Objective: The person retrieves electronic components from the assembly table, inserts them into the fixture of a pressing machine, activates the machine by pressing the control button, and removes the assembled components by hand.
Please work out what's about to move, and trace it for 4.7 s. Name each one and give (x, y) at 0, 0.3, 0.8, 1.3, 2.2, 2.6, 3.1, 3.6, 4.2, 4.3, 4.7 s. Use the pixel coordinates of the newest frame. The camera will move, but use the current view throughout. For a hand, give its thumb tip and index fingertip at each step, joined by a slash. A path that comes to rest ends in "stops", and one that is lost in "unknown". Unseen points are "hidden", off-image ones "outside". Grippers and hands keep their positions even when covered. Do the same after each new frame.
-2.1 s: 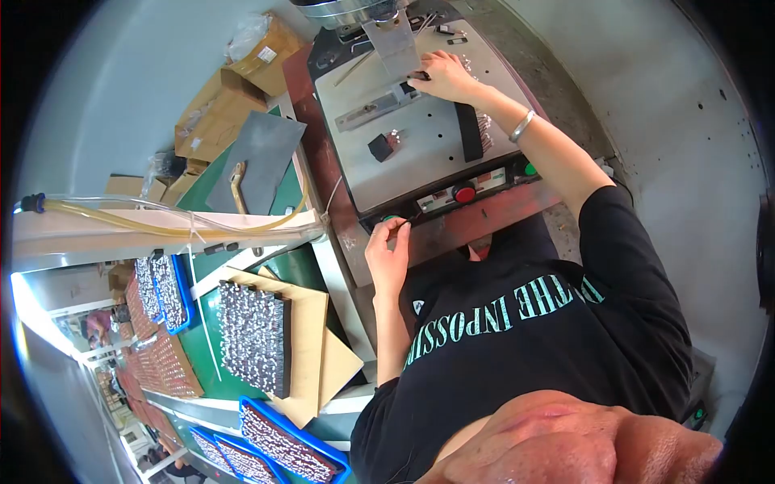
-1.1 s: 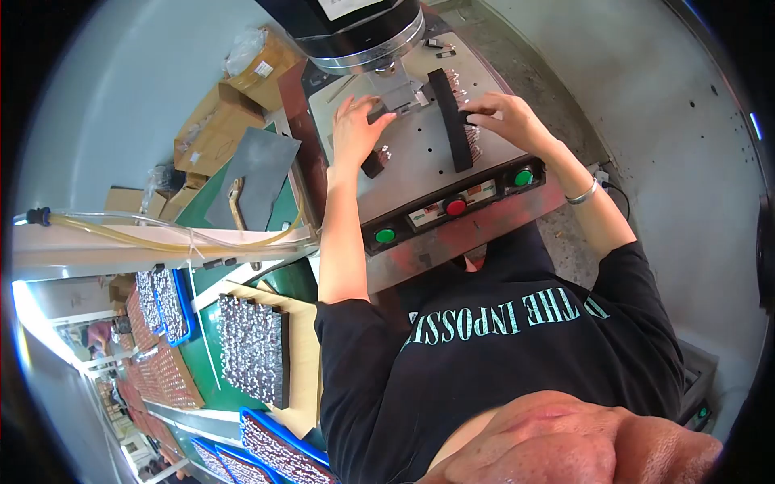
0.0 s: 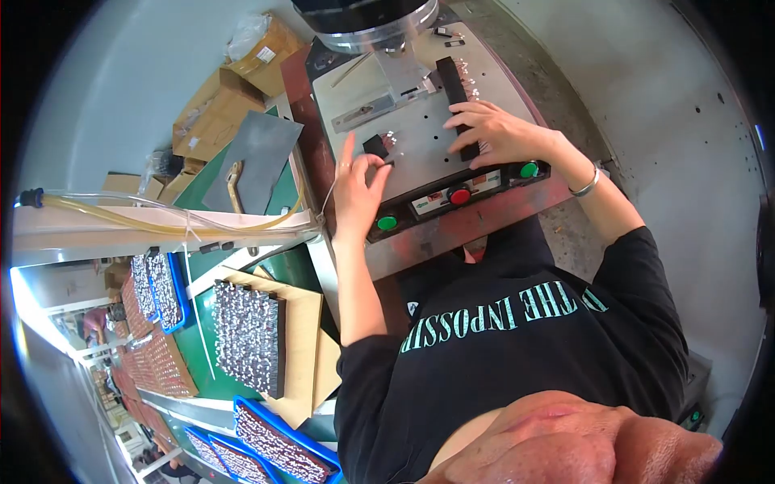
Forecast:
small black electronic component: hidden hidden (408, 91) (392, 173) hidden hidden hidden hidden hidden hidden hidden
small black electronic component: (470, 155) (463, 154) (433, 152) (409, 84) (409, 91) (409, 94) (361, 115) (387, 227) hidden hidden hidden
small black electronic component: hidden hidden hidden (420, 126) (428, 124) (487, 65) (420, 72) (408, 82) (408, 88) stops
small black electronic component: hidden hidden hidden hidden hidden hidden hidden hidden (465, 146) (464, 146) (462, 103)
left hand: (385, 165)/(376, 160) (382, 149)/(368, 127) (407, 100)/(393, 85) (387, 181)/(383, 168) (389, 152)/(370, 127) (400, 101)/(388, 87) (358, 124)/(353, 115) (388, 231)/(383, 225) (380, 157)/(365, 134) (384, 162)/(375, 136) (400, 105)/(387, 92)
right hand: (474, 157)/(456, 147) (467, 160)/(456, 149) (434, 155)/(434, 148) (406, 79)/(411, 73) (432, 128)/(429, 117) (500, 68)/(485, 66) (407, 77)/(409, 69) (408, 82)/(409, 69) (467, 156)/(455, 145) (464, 154)/(457, 146) (466, 107)/(463, 101)

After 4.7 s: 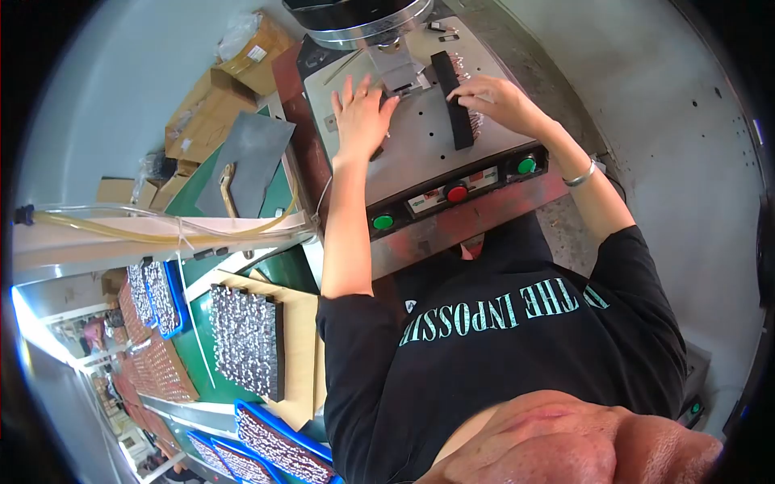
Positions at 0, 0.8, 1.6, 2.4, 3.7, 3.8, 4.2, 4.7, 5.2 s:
small black electronic component: (402, 88) (395, 217) hidden hidden hidden hidden hidden hidden hidden
small black electronic component: (458, 99) (402, 83) hidden (400, 136) hidden hidden hidden hidden hidden
small black electronic component: hidden hidden (452, 116) (404, 79) (401, 91) (400, 91) (397, 85) (401, 222) (374, 160)
small black electronic component: hidden hidden hidden (440, 136) (443, 137) (446, 123) (454, 66) (402, 81) hidden
left hand: (394, 102)/(380, 89) (396, 219)/(392, 214) (388, 105)/(372, 87) (395, 144)/(389, 138) (379, 111)/(367, 98) (388, 100)/(372, 86) (389, 85)/(377, 81) (398, 231)/(396, 221) (381, 163)/(371, 159)
right hand: (462, 103)/(459, 97) (417, 71)/(414, 62) (461, 122)/(452, 110) (402, 72)/(407, 71) (439, 150)/(442, 131) (437, 136)/(442, 121) (452, 66)/(446, 65) (400, 79)/(402, 72) (469, 143)/(452, 130)

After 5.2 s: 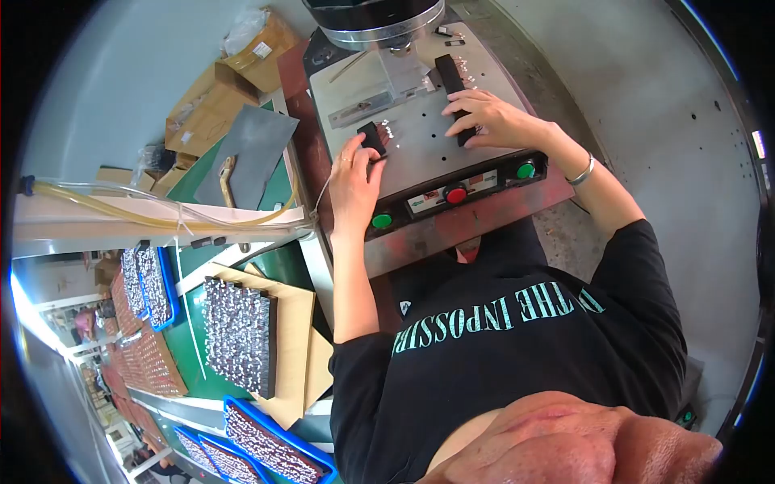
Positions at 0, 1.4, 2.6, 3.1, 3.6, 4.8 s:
small black electronic component: (466, 139) (406, 84) (408, 86) (394, 223) hidden hidden
small black electronic component: hidden hidden (451, 74) (409, 83) hidden (401, 215)
small black electronic component: hidden hidden hidden hidden (467, 135) (408, 82)
left hand: (383, 161)/(374, 156) (394, 221)/(390, 216) (398, 90)/(386, 81) (394, 225)/(392, 218) (388, 155)/(376, 124) (397, 222)/(395, 215)
right hand: (471, 146)/(454, 132) (413, 75)/(412, 67) (448, 76)/(446, 72) (409, 76)/(410, 67) (469, 141)/(455, 132) (405, 85)/(408, 76)

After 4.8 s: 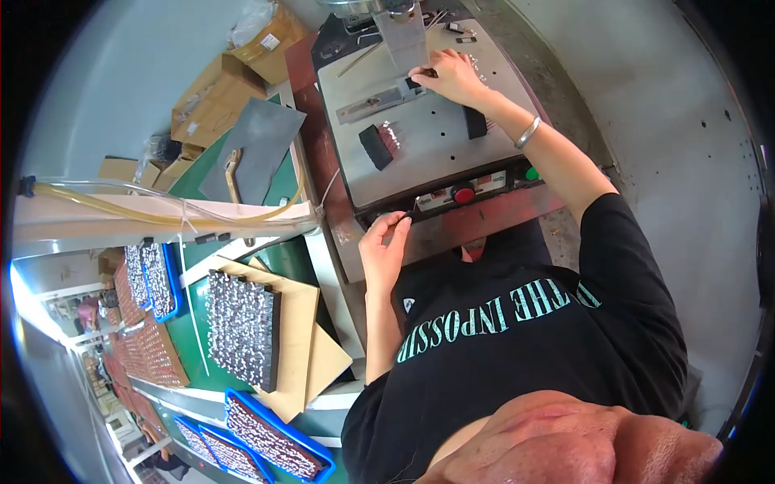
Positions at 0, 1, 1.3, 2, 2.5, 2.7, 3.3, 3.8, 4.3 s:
small black electronic component: (418, 79) hidden hidden (419, 75) (385, 141) (380, 188) (446, 217) hidden hidden
small black electronic component: hidden hidden hidden (506, 126) (471, 104) (458, 97) (419, 78) stops
short row of black components: (378, 145) (386, 125) hidden hidden hidden (383, 133) stops
left hand: (404, 221)/(402, 213) (407, 150)/(403, 119) (394, 152)/(396, 129) (419, 83)/(412, 74) (391, 149)/(385, 140) (383, 197)/(376, 186) (444, 224)/(440, 213) (401, 210)/(394, 207) (411, 225)/(404, 223)
right hand: (415, 81)/(418, 72) (471, 141)/(462, 133) (472, 131)/(456, 125) (517, 126)/(509, 117) (490, 93)/(488, 85) (475, 88)/(471, 80) (412, 77)/(420, 70) (482, 127)/(463, 115) (479, 132)/(458, 123)

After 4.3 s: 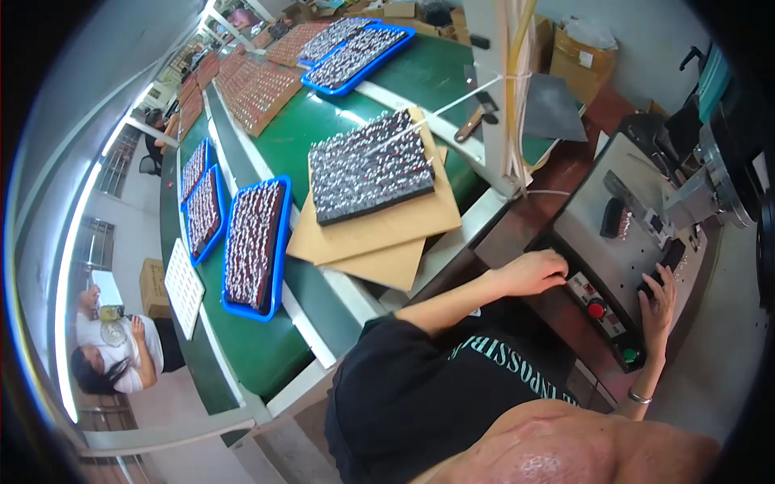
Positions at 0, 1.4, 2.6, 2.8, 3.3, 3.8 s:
small black electronic component: (655, 223) (655, 223) (614, 237) hidden hidden hidden
small black electronic component: hidden (665, 294) hidden hidden (653, 228) (609, 249)
small black electronic component: hidden hidden (647, 293) (645, 293) (672, 280) (657, 226)
short row of black components: (614, 219) hidden (632, 226) (627, 227) (631, 233) (631, 233)
left hand: (564, 284)/(561, 276) (629, 241)/(643, 229) (614, 243)/(624, 229) (608, 242)/(625, 229) (646, 226)/(646, 210) (599, 249)/(600, 239)
right hand: (646, 297)/(648, 278) (666, 298)/(672, 287) (645, 297)/(648, 282) (642, 297)/(645, 285) (671, 286)/(673, 281) (657, 225)/(662, 224)

